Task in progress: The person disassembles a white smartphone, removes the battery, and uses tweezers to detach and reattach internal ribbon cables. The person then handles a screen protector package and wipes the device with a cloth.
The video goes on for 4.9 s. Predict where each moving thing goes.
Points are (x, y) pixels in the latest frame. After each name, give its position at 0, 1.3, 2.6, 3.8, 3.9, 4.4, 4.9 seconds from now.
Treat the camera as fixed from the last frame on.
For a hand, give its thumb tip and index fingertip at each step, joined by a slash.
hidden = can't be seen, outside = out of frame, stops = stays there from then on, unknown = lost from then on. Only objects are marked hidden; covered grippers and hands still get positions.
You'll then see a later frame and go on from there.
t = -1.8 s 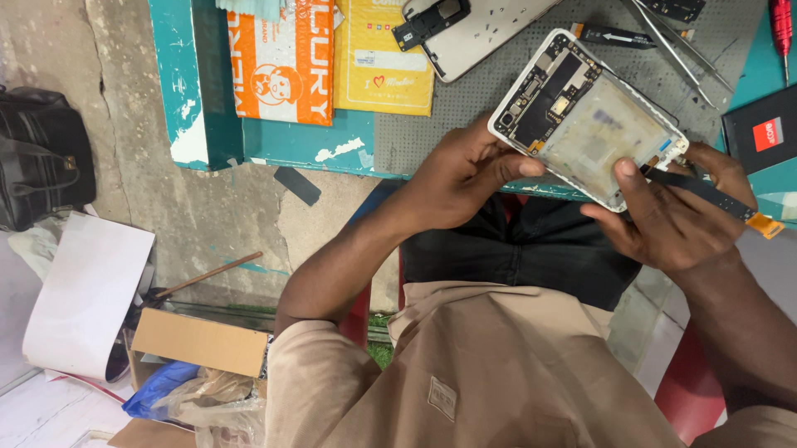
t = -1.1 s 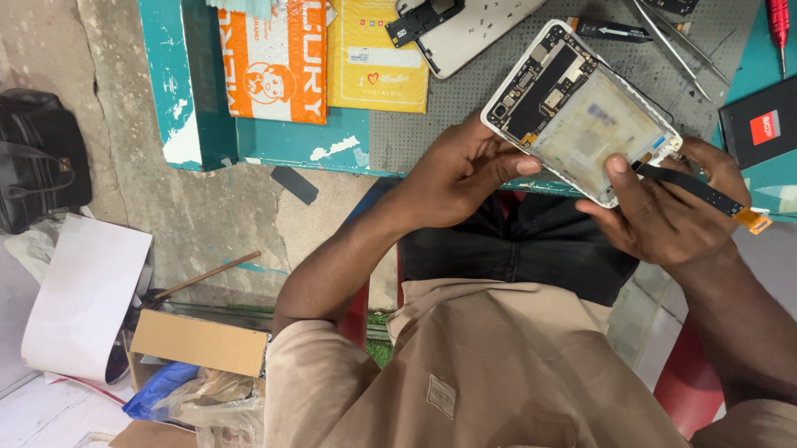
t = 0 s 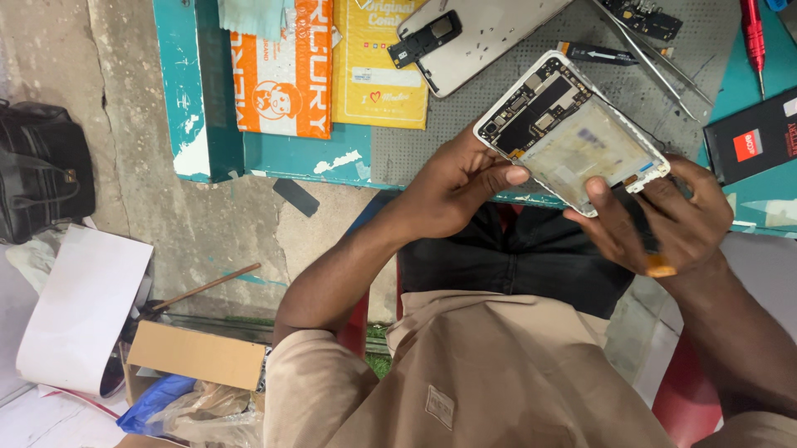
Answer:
white smartphone with open back: (570, 133) (537, 153) (541, 165) (583, 72) (577, 71) (565, 66) (550, 55)
left hand: (520, 174)/(532, 131) (518, 215)/(530, 95) (531, 224)/(550, 104) (511, 92)/(600, 73) (511, 97)/(593, 70) (519, 104)/(583, 69) (513, 96)/(569, 60)
right hand: (572, 212)/(588, 178) (590, 246)/(623, 212) (577, 249)/(593, 230) (586, 170)/(603, 169) (590, 169)/(595, 164) (574, 186)/(599, 158) (655, 121)/(697, 84)

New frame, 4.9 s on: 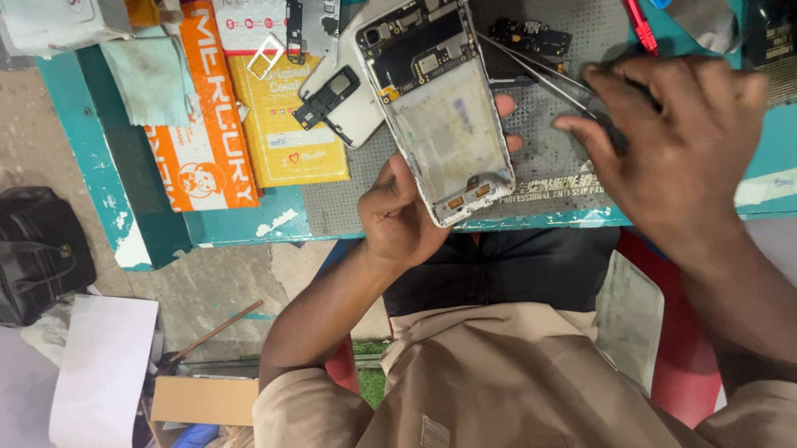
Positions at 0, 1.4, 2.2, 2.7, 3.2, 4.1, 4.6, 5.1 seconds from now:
white smartphone with open back: (435, 107) (412, 115) (458, 129) (461, 136) (465, 160) (458, 172) (449, 177) (445, 175)
metal tweezers: (550, 77) (653, 217) (633, 251) (626, 243) (635, 232) (633, 247) (637, 256) (639, 247)
left hand: (394, 165)/(467, 98) (369, 172)/(441, 95) (422, 193)/(478, 117) (435, 206)/(483, 123) (472, 238)/(497, 143) (473, 270)/(489, 152) (456, 261)/(488, 145) (462, 270)/(486, 151)
right hand: (578, 134)/(608, 93) (563, 215)/(594, 204) (569, 239)/(560, 222) (570, 244)/(554, 227) (562, 219)/(554, 209) (560, 240)/(558, 235) (580, 243)/(573, 229) (570, 249)/(552, 227)

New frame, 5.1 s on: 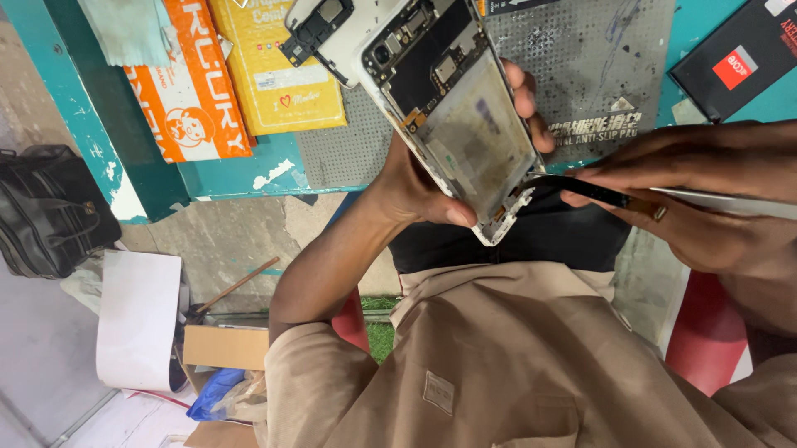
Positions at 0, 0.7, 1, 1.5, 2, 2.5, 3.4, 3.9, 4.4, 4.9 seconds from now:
white smartphone with open back: (453, 115) (453, 113) (454, 112) (462, 110) (444, 97) (428, 104) stops
metal tweezers: (687, 197) (678, 181) (680, 180) (691, 176) (685, 143) (658, 163) (638, 165) (622, 177) (618, 167) (620, 164)
left hand: (472, 225)/(504, 83) (477, 223)/(505, 81) (476, 223)/(504, 80) (505, 216)/(500, 67) (484, 191)/(456, 42) (461, 194)/(401, 18) (450, 200)/(404, 47) (448, 193)/(403, 51) (448, 182)/(406, 53) (452, 182)/(409, 56)
right hand: (601, 200)/(580, 174) (589, 177)/(585, 167) (588, 174)/(586, 155) (581, 161)/(581, 148) (603, 121)/(584, 105) (577, 131)/(580, 112) (568, 137)/(571, 118) (554, 136)/(562, 134) (544, 133)/(565, 124) (542, 129)/(559, 116)

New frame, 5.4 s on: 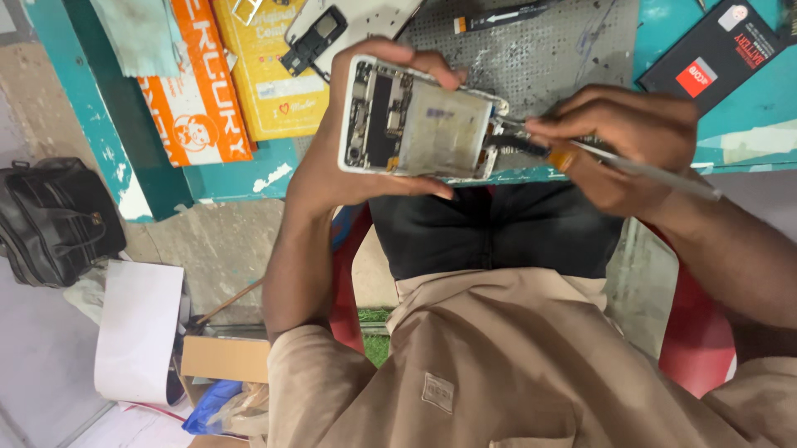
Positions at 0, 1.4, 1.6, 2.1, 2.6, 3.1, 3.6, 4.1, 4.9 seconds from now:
white smartphone with open back: (421, 121) (462, 75) (463, 70) (483, 75) (514, 55) (505, 60) (495, 59) (511, 55) (470, 109)
metal tweezers: (610, 159) (681, 97) (672, 97) (687, 89) (698, 81) (693, 83) (690, 89) (696, 76) (626, 137)
left hand: (448, 203)/(400, 66) (398, 71)/(374, 15) (394, 67)/(375, 19) (441, 127)/(382, 30) (481, 136)/(474, 58) (482, 132)/(482, 85) (485, 141)/(494, 130) (477, 134)/(484, 118) (480, 207)/(416, 37)
right hand: (541, 134)/(543, 124) (587, 71)/(576, 78) (612, 70)/(581, 64) (605, 77)/(595, 52) (627, 66)/(613, 49) (624, 73)/(607, 56) (616, 74)/(605, 60) (629, 68)/(616, 57) (590, 141)/(595, 132)

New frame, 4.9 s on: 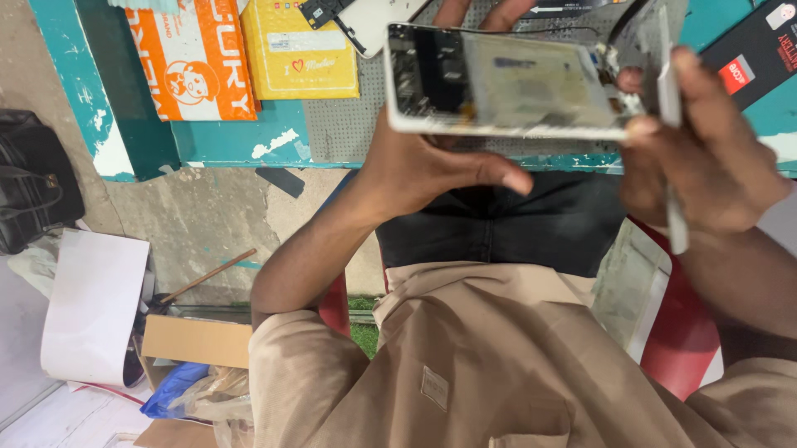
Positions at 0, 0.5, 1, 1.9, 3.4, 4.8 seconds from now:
white smartphone with open back: (511, 82) (489, 84) (492, 84) (479, 77) (479, 71) (484, 65)
metal tweezers: (670, 124) (634, 157) (743, 92) (687, 168) (645, 159) (663, 168)
left hand: (514, 187)/outside (508, 163)/(469, 12) (500, 164)/(469, 30) (492, 158)/(472, 21) (510, 140)/(482, 11) (512, 137)/(489, 0)
right hand: (630, 126)/(637, 117) (586, 158)/(603, 150) (694, 108)/(748, 55) (633, 132)/(641, 122) (594, 117)/(603, 103) (603, 123)/(612, 117)

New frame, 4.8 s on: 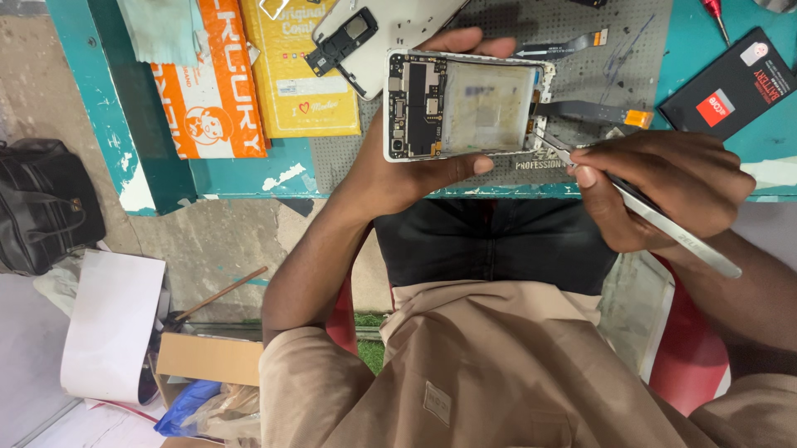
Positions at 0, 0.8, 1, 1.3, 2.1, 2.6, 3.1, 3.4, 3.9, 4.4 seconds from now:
white smartphone with open back: (466, 106) (463, 112) (461, 110) (448, 115) (445, 122) (447, 126) (445, 123) (447, 126) (449, 128) (442, 128)
metal tweezers: (638, 202) (637, 202) (634, 204) (627, 190) (621, 185) (624, 188) (625, 197) (623, 192) stops
left hand: (496, 171)/(467, 50) (498, 180)/(467, 41) (492, 180)/(464, 44) (470, 185)/(462, 69) (455, 199)/(464, 85) (455, 202)/(464, 84) (455, 199)/(461, 85) (456, 200)/(466, 87) (461, 205)/(460, 78) (446, 203)/(427, 84)
right hand: (581, 157)/(589, 152) (579, 161)/(588, 151) (577, 159)/(579, 152) (567, 149)/(573, 142) (564, 161)/(563, 136) (563, 161)/(567, 138) (571, 167)/(567, 148) (565, 161)/(568, 142) (562, 160)/(564, 148) (560, 154)/(558, 140)

